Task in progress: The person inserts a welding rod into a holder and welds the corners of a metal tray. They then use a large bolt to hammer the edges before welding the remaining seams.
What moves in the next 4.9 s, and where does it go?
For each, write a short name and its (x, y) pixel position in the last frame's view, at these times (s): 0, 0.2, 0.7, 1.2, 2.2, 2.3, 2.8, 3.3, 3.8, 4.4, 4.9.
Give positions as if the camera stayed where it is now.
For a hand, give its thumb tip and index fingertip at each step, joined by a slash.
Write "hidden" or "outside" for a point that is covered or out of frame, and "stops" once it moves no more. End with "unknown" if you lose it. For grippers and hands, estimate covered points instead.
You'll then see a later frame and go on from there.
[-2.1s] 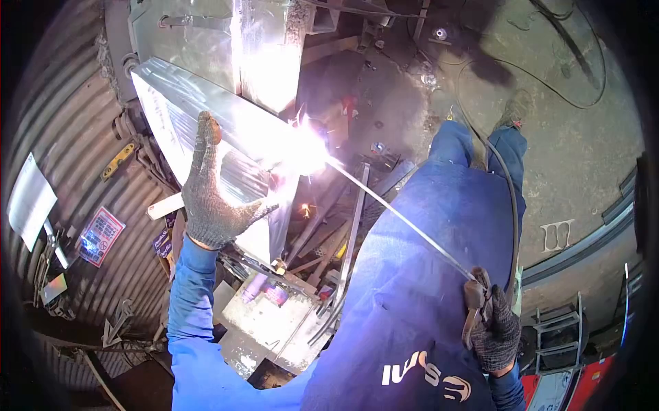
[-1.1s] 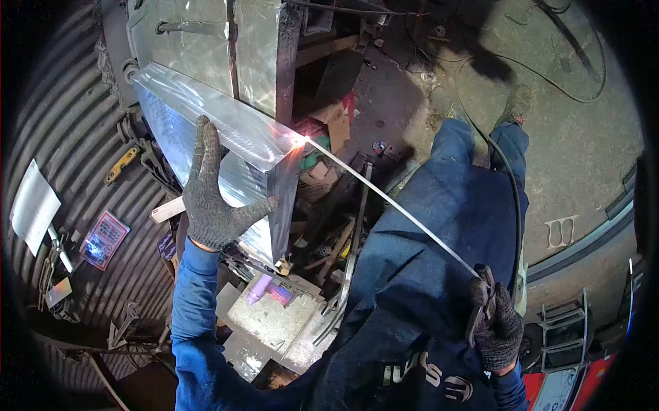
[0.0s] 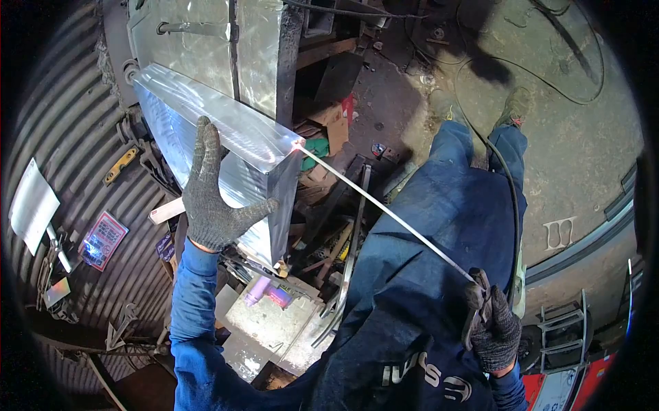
welding electrode holder: (478, 303) (478, 303) (482, 301) (477, 303) (478, 303) (477, 303) (480, 308) (479, 304) (475, 304) (477, 304) (492, 294)
welding rod: (389, 211) (390, 210) (397, 205) (390, 210) (394, 211) (392, 211) (394, 211) (396, 211) (391, 213) (394, 213) (420, 183)
right hand: (478, 326)/(490, 290) (476, 326)/(491, 291) (479, 323)/(494, 289) (476, 326)/(490, 290) (476, 326)/(491, 290) (475, 326)/(491, 290) (475, 327)/(486, 293) (476, 323)/(490, 292) (475, 327)/(488, 292) (476, 323)/(492, 286) (490, 308)/(503, 278)

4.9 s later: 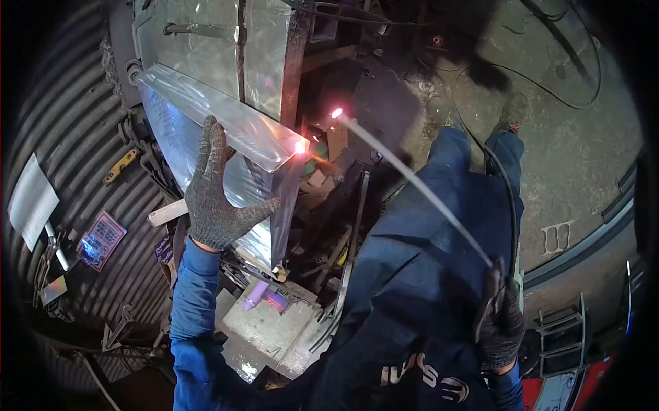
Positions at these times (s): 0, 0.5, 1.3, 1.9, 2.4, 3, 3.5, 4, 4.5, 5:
shiny metal tray: (223, 160) (210, 163) (290, 165) (344, 146) (337, 140) (208, 179) (218, 176) (210, 195) (215, 196) (216, 190)
welding electrode holder: (492, 293) (572, 210) (583, 218) hidden hidden (609, 216) (622, 243) (621, 248) (622, 243) (624, 240)
welding rod: (420, 185) (548, 99) (585, 149) hidden hidden hidden hidden hidden hidden hidden
left hand: (280, 201)/(218, 123) (299, 224)/(214, 171) (273, 235)/(272, 229) (294, 238)/(294, 225) (294, 237)/(294, 226) (245, 250)/(263, 237) (246, 233)/(260, 225) (248, 241)/(255, 235) (245, 244)/(257, 236) (248, 240)/(258, 234)
right hand: (490, 308)/(503, 277) (555, 240)/(570, 215) (586, 199)/(579, 218) (587, 230)/(585, 226) (578, 208)/(575, 213) (610, 220)/(606, 208) (614, 259)/(608, 256) (616, 263)/(612, 240) (615, 260)/(612, 237) (615, 263)/(614, 232)

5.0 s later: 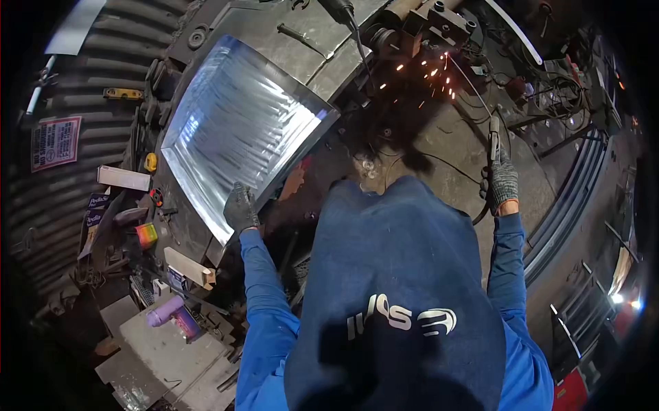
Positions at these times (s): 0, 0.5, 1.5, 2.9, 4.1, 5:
shiny metal tray: (243, 132) (245, 132) (263, 130) (310, 109) (311, 110) (289, 108)
welding electrode holder: (494, 144) (493, 162) (438, 229) (403, 230) (404, 230) (440, 197)
welding rod: (471, 84) (447, 111) (403, 160) (342, 182) (344, 183) (416, 157)
left hand: (240, 185)/(245, 189) (240, 185)/(248, 186) (295, 144)/(300, 75) (304, 148)/(307, 80) (307, 148)/(306, 80) (307, 148)/(298, 80)
right hand: (495, 152)/(490, 149) (495, 160)/(494, 153) (434, 242)/(443, 225) (406, 238)/(405, 224) (406, 237)/(406, 225) (438, 213)/(446, 196)

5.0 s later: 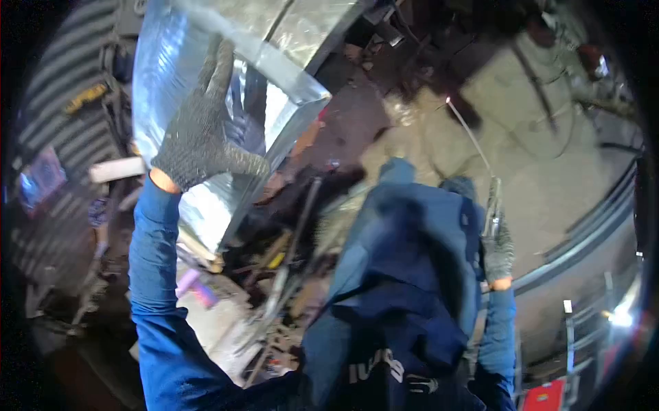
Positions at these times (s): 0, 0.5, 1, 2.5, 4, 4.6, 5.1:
shiny metal tray: (216, 108) (247, 125) (264, 115) (254, 96) (250, 89) stops
welding electrode holder: (493, 208) (513, 241) (507, 231) (449, 286) stops
welding rod: (471, 137) (521, 179) (516, 191) (394, 184) (380, 183) (393, 172) (386, 182)
left hand: (268, 173)/(227, 40) (245, 221)/(232, 191) (251, 211)/(251, 191) (281, 161)/(259, 24) (281, 154)/(259, 23) (279, 148)/(265, 22) (280, 150)/(258, 24)
right hand: (484, 231)/(501, 208) (502, 239)/(504, 242) (490, 238)/(497, 236) (444, 313)/(464, 280) stops

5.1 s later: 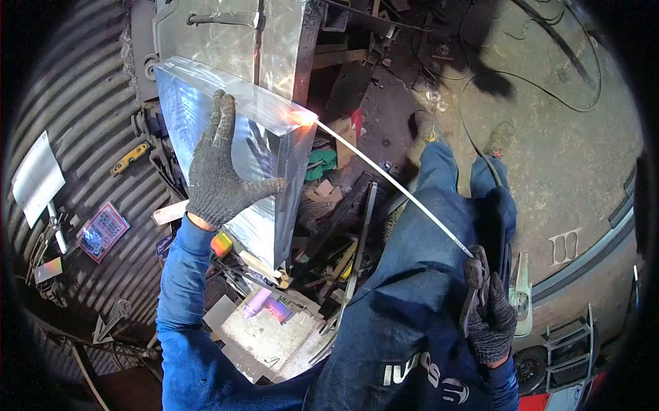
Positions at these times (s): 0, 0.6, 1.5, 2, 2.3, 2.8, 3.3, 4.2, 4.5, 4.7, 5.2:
welding rod: (399, 187) (400, 186) (400, 185) (396, 188) (398, 186) (402, 181) (397, 188) (410, 177) (402, 183) (400, 185) (397, 188)
left hand: (283, 186)/(225, 96) (278, 174)/(229, 97) (282, 183)/(228, 93) (284, 186)/(226, 95) (274, 166)/(226, 104) (282, 182)/(228, 94) unknown

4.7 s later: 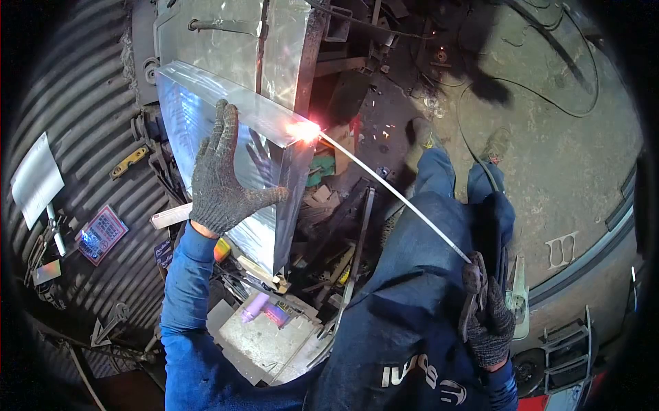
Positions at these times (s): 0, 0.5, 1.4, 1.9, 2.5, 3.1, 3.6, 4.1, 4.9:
shiny metal tray: (241, 154) (241, 154) (242, 154) (242, 154) (213, 173) (286, 167) (300, 158) (208, 180) (213, 202)
welding electrode holder: (474, 288) (473, 289) (482, 283) (478, 285) (558, 221) (550, 232) (561, 210) (575, 174) (621, 208)
welding rod: (398, 194) (396, 197) (409, 182) (406, 187) (560, 130) hidden hidden (514, 14) outside
right hand: (467, 317)/(486, 280) (463, 316)/(484, 281) (472, 310)/(493, 278) (470, 315)/(492, 277) (543, 233)/(553, 226) (533, 234)/(560, 217) (545, 221)/(548, 211) (554, 210)/(579, 166) (598, 241)/(619, 198)

